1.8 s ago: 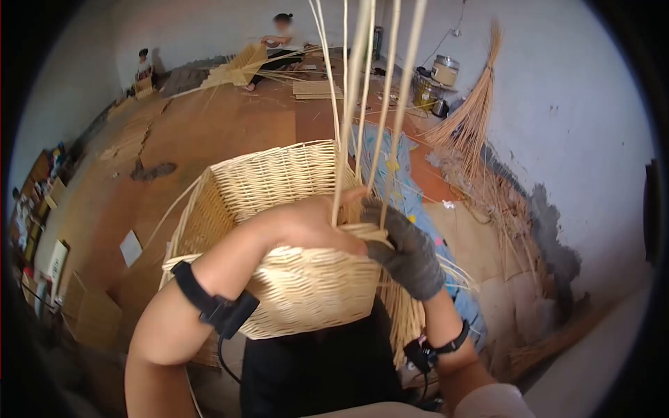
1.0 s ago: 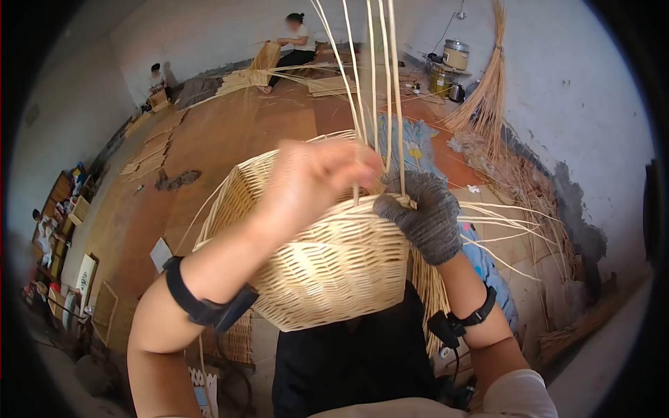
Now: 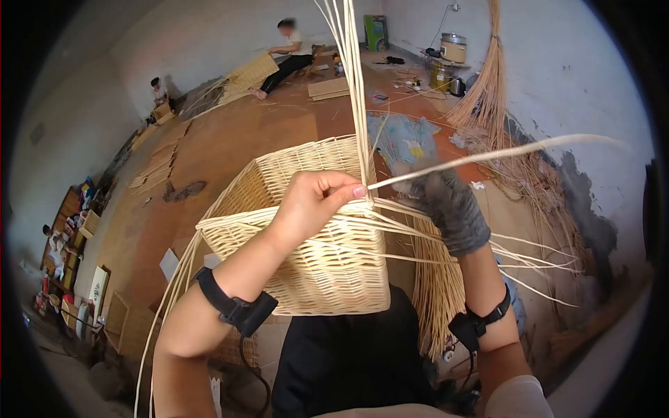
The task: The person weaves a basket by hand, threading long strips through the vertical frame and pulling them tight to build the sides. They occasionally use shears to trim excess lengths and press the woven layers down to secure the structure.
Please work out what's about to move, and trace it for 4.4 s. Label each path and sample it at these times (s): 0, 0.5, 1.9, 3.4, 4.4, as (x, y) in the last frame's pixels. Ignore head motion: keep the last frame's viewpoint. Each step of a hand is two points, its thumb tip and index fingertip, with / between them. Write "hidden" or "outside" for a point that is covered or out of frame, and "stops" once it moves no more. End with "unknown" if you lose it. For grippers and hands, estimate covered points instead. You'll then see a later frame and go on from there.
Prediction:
woven wicker basket: (301, 228) (287, 233) (304, 202) (335, 187) (291, 222)
left hand: (361, 193)/(359, 194) (359, 196)/(344, 205) (358, 274)/(349, 246) (357, 282)/(339, 250) (362, 249)/(351, 219)
right hand: (407, 190)/(410, 185) (391, 220)/(388, 208) (379, 120)/(375, 62) (417, 191)/(433, 195) (471, 263)/(481, 249)

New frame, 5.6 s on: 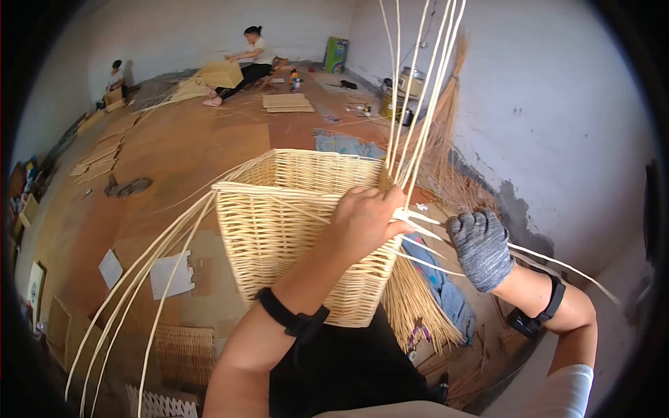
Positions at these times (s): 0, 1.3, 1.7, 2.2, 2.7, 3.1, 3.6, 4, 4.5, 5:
woven wicker basket: (308, 232) (381, 211) (389, 205) (380, 197) (347, 222) (349, 221) (350, 216) (370, 216) (361, 235) (376, 226)
left hand: (408, 229)/(396, 204) (409, 272)/(388, 276) (398, 256)/(387, 273) (400, 251)/(383, 257) (402, 236)/(396, 214) (417, 228)/(410, 210) (433, 221)/(420, 230) (420, 273)/(393, 267) (389, 279)/(366, 285) (380, 243)/(370, 237)
right hand: (448, 236)/(457, 223) (443, 195)/(446, 186) (428, 119)/(430, 105) (411, 206)/(408, 185) (443, 223)/(422, 193) (430, 195)/(414, 178) (421, 200)/(426, 196) (492, 76)/(468, 67) (398, 274)/(389, 251) (414, 191)/(411, 177)

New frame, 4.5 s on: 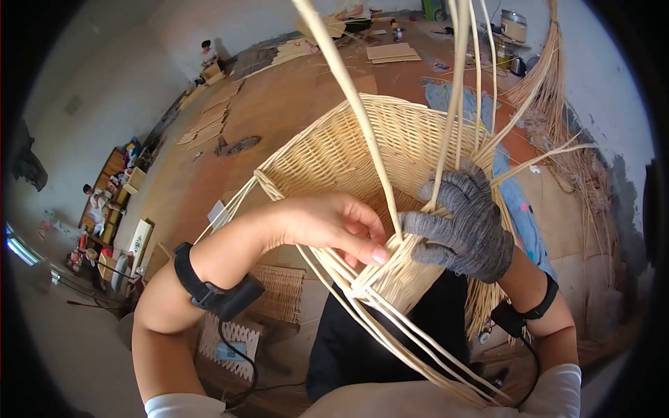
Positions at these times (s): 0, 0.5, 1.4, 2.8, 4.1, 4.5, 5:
woven wicker basket: (376, 199) (406, 189) (410, 170) (373, 193) (409, 181) (404, 175) (396, 177)
left hand: (390, 253)/(379, 254) (402, 209)/(403, 201) (426, 184)/(415, 196) (362, 297)/(411, 214) (437, 198)/(421, 183) (438, 190)/(424, 183) (428, 186)/(412, 179)
right hand: (423, 250)/(410, 220) (484, 149)/(480, 131) (457, 180)/(443, 165) (439, 312)/(449, 312) (510, 121)/(512, 107) (506, 97)/(501, 99) (506, 33)/(494, 20)

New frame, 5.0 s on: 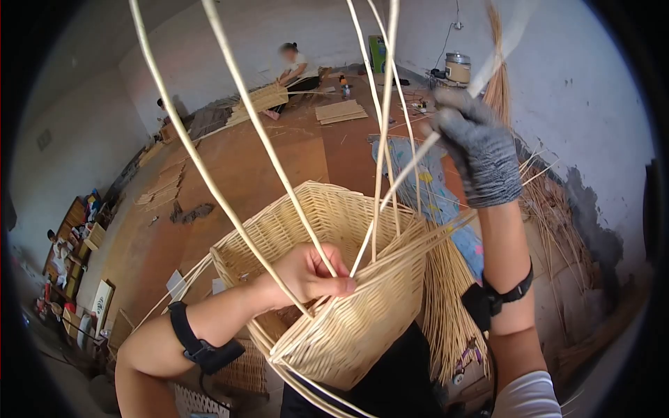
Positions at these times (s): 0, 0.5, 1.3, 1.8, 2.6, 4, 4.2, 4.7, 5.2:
woven wicker basket: (324, 282) (334, 285) (290, 356) (283, 336) (284, 340) (300, 298) (297, 300) (299, 306) (292, 308)
left hand: (355, 287)/(339, 281) (285, 256)/(284, 274) (262, 417)/(247, 386) (250, 365)/(242, 348) (266, 310)/(268, 313) (298, 271)/(303, 281) (291, 269)/(304, 275) (289, 258)/(303, 278) (307, 283)/(305, 285)
right hand: (435, 114)/(424, 96) (390, 273)/(393, 236) (298, 338)/(298, 296) (260, 340)/(271, 292) (274, 364)/(279, 316) (361, 275)/(345, 266) (352, 296)/(349, 282) (344, 252)/(341, 268) (311, 182)/(308, 167)

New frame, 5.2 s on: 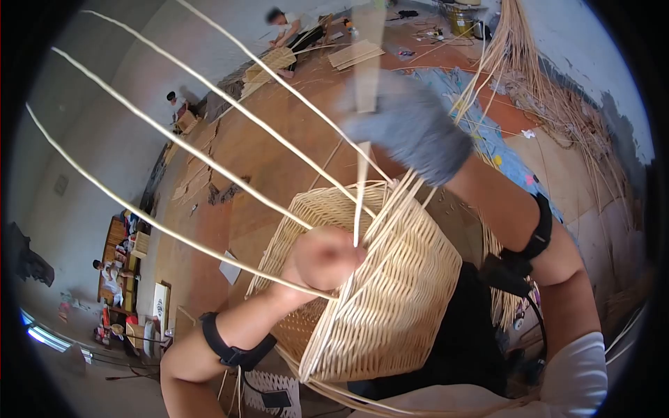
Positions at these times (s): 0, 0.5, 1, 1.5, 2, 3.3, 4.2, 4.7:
woven wicker basket: (353, 284) (359, 280) (362, 283) (375, 306) (378, 301) (370, 303) (360, 295) (362, 296)
left hand: (367, 253)/(364, 254) (362, 247)/(364, 247) (342, 324)/(332, 308) (345, 327)/(326, 342) (347, 312)/(365, 286) (381, 259)/(389, 252) (388, 224)/(402, 238) (390, 230)/(404, 234)
right hand: (350, 131)/(340, 113) (368, 181)/(351, 147) (375, 262)/(361, 229) (373, 278)/(367, 239) (367, 267)/(371, 236) (466, 160)/(446, 161) (466, 236)/(458, 216) (455, 202)/(453, 199)

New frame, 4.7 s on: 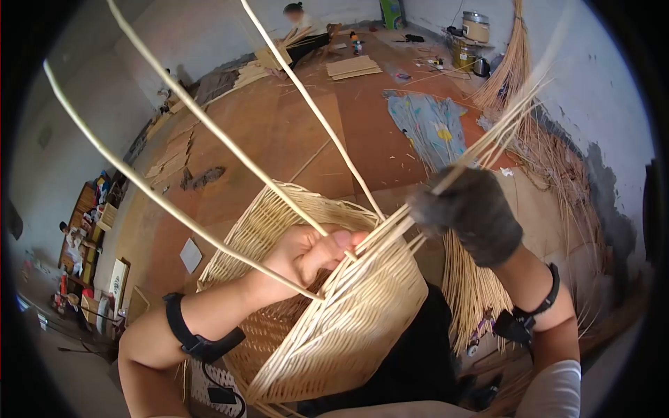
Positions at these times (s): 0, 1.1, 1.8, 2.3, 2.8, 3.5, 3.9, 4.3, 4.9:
woven wicker basket: (314, 298) (321, 293) (322, 313) (335, 304) (332, 291) (341, 282) (323, 286) (361, 237) (471, 229)
left hand: (349, 237)/(363, 244) (313, 332)/(317, 287) (305, 244)/(304, 244) (376, 256)/(376, 247) (377, 255)/(379, 235) (383, 246)/(383, 232) (385, 244)/(381, 228) (248, 235)/(255, 205) (264, 407)/(257, 389)
right hand: (417, 220)/(416, 217) (376, 233)/(377, 223) (373, 253)/(376, 242) (400, 211)/(422, 207) (407, 211)/(422, 206) (427, 211)/(427, 199) (383, 271)/(352, 199) (439, 196)/(448, 172) (471, 210)/(477, 195)

